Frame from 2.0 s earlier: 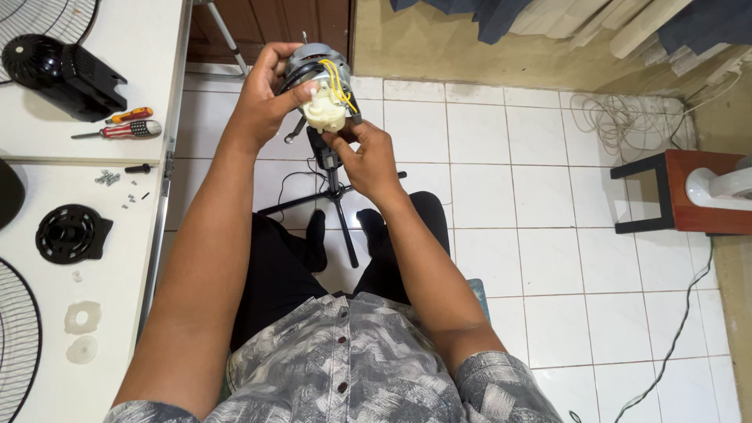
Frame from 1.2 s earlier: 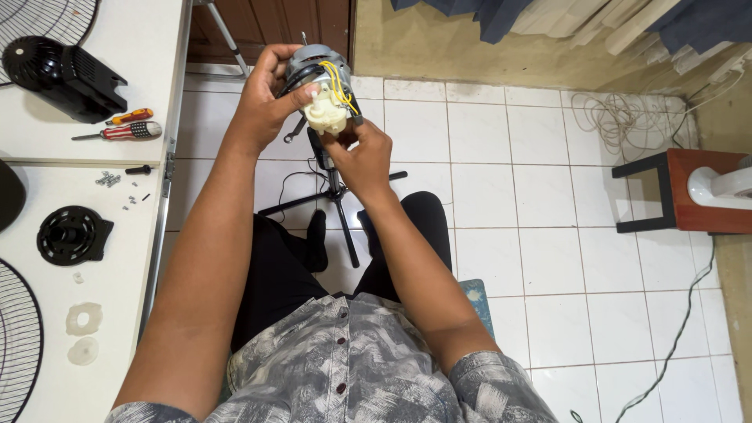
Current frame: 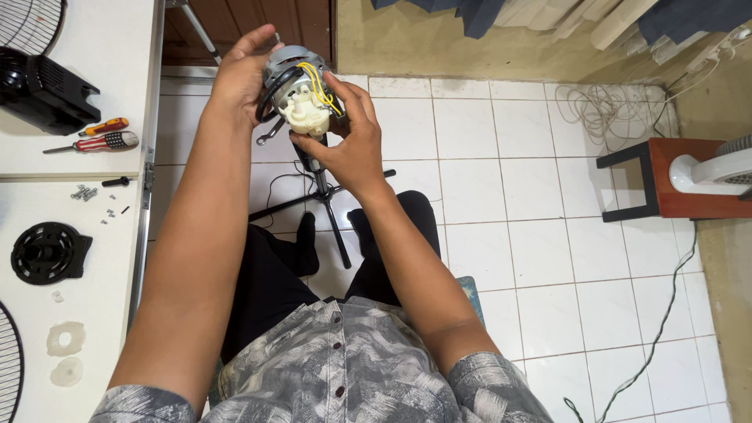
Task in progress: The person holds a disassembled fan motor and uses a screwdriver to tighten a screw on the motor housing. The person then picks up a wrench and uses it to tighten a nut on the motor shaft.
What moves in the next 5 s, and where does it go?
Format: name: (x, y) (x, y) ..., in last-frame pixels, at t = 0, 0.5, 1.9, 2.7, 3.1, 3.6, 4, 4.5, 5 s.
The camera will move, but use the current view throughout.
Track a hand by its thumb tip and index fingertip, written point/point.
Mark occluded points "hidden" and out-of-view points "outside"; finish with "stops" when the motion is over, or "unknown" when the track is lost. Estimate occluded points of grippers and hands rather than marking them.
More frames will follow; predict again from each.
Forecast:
left hand: (278, 52)/(271, 31) (276, 39)/(287, 52) (265, 30)/(273, 44) (274, 39)/(282, 48) (274, 43)/(278, 40) (271, 43)/(269, 44) (276, 48)/(268, 45) (272, 54)/(267, 37) (291, 107)/(290, 40)
right hand: (292, 136)/(325, 73) (300, 141)/(330, 76) (294, 141)/(334, 92) (308, 136)/(325, 89) (311, 136)/(334, 87) (303, 141)/(335, 87) (298, 143)/(331, 91) (305, 145)/(341, 85) (318, 139)/(336, 112)

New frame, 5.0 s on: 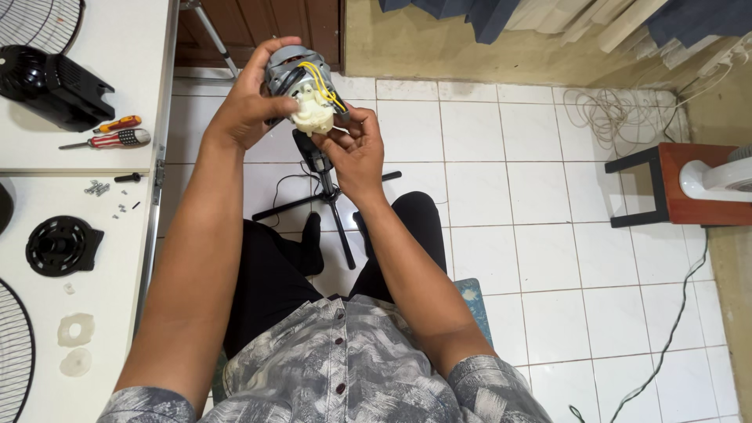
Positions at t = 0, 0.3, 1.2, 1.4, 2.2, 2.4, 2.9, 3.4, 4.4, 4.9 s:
left hand: (296, 105)/(296, 40) (313, 118)/(298, 41) (312, 114)/(299, 45) (313, 113)/(299, 46) (322, 131)/(301, 49) (317, 130)/(299, 50) (311, 123)/(295, 45) (305, 96)/(310, 86) (309, 99)/(310, 99) (324, 123)/(310, 87)
right hand: (322, 138)/(340, 111) (325, 136)/(343, 105) (316, 133)/(324, 131) (318, 132)/(323, 129) (320, 131)/(325, 129) (317, 132)/(316, 133) stops

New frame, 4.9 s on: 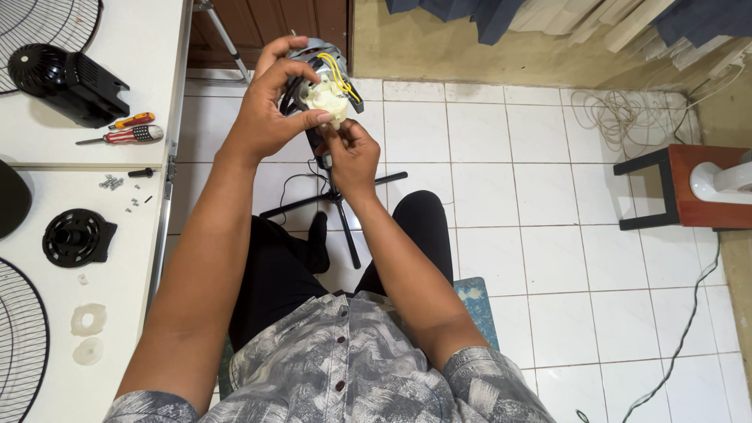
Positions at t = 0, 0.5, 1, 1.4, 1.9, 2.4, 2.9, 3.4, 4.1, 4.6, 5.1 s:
left hand: (330, 120)/(316, 84) (327, 120)/(316, 83) (319, 91)/(313, 87) (319, 88)/(313, 83) (335, 129)/(317, 77) (325, 124)/(307, 72) (321, 126)/(304, 67) (250, 62)/(273, 63) (296, 128)/(309, 123) (299, 120)/(316, 122) (311, 120)/(324, 125)
right hand: (324, 125)/(324, 127) (325, 125)/(329, 126) (320, 125)/(323, 120) (322, 125)/(327, 126) (326, 128)/(333, 123) (327, 125)/(333, 125) (325, 132)/(339, 101) (317, 117)/(335, 59) (299, 123)/(331, 77) stops

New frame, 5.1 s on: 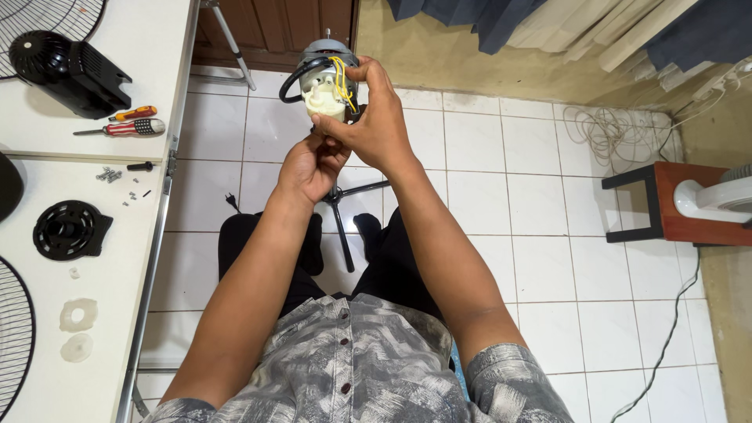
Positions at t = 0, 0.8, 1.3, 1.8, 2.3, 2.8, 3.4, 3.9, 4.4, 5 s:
left hand: (321, 120)/(333, 126) (321, 121)/(329, 127) (313, 122)/(304, 107) (332, 100)/(310, 35) (314, 86)/(309, 42) (293, 78)/(290, 72) (317, 123)/(313, 110) (312, 113)/(306, 108) (312, 109)/(309, 102) (324, 114)/(316, 110)
right hand: (312, 119)/(352, 75) (319, 122)/(355, 77) (318, 116)/(353, 72) (330, 121)/(353, 72) (338, 124)/(361, 70) (337, 125)/(363, 74) (333, 119)/(356, 62) (332, 121)/(352, 65) (325, 121)/(355, 63) (331, 109)/(359, 72)

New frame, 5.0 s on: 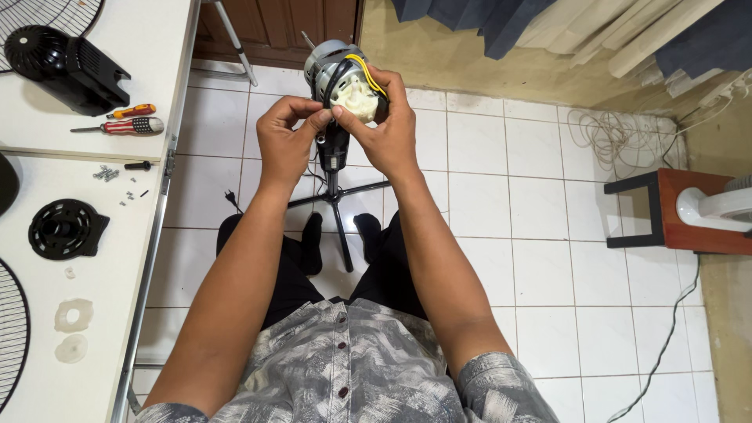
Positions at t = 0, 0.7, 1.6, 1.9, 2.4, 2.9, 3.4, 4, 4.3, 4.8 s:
grey fan motor with white gearbox and yellow wires: (342, 81) (340, 79) (342, 80) (342, 79) (338, 80) (328, 84) (337, 83) (337, 84) (328, 84) (324, 79)
left hand: (328, 114)/(320, 110) (330, 114)/(320, 101) (323, 114)/(313, 95) (315, 100)/(309, 82) (304, 91)/(291, 57) (310, 90)/(303, 50) (315, 102)/(302, 58) (307, 114)/(299, 89) (315, 128)/(314, 118) (316, 121)/(316, 114)
right hand: (335, 109)/(365, 73) (335, 107)/(361, 69) (322, 103)/(365, 68) (322, 107)/(368, 63) (330, 116)/(364, 65) (324, 131)/(360, 76) (328, 134)/(366, 74) (348, 133)/(369, 73) (344, 131)/(356, 80) (326, 125)/(351, 76)

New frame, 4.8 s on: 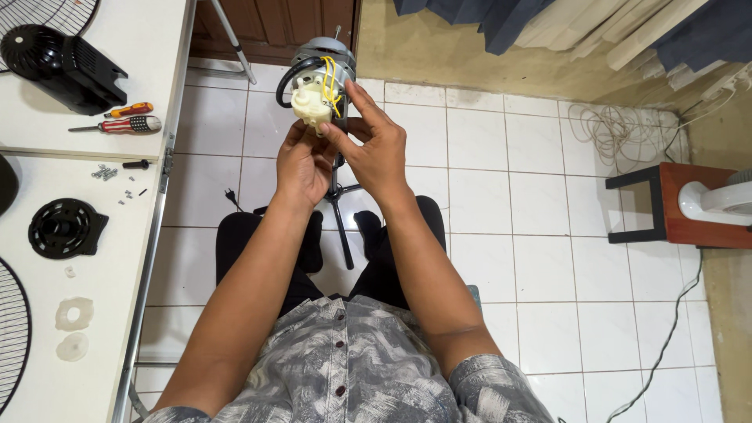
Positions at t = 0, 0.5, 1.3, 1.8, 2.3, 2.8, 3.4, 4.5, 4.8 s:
left hand: (314, 123)/(314, 115) (311, 133)/(312, 118) (311, 128)/(316, 123) (309, 131)/(311, 118) (320, 126)/(295, 102) (330, 121)/(253, 70) (324, 113)/(280, 68) (351, 120)/(295, 72) (363, 125)/(284, 70)
right hand: (323, 126)/(348, 78) (318, 131)/(346, 78) (329, 129)/(348, 82) (325, 129)/(350, 80) (346, 139)/(357, 90) (324, 125)/(352, 88) (313, 128)/(337, 108) (318, 133)/(321, 101) (316, 128)/(322, 104)

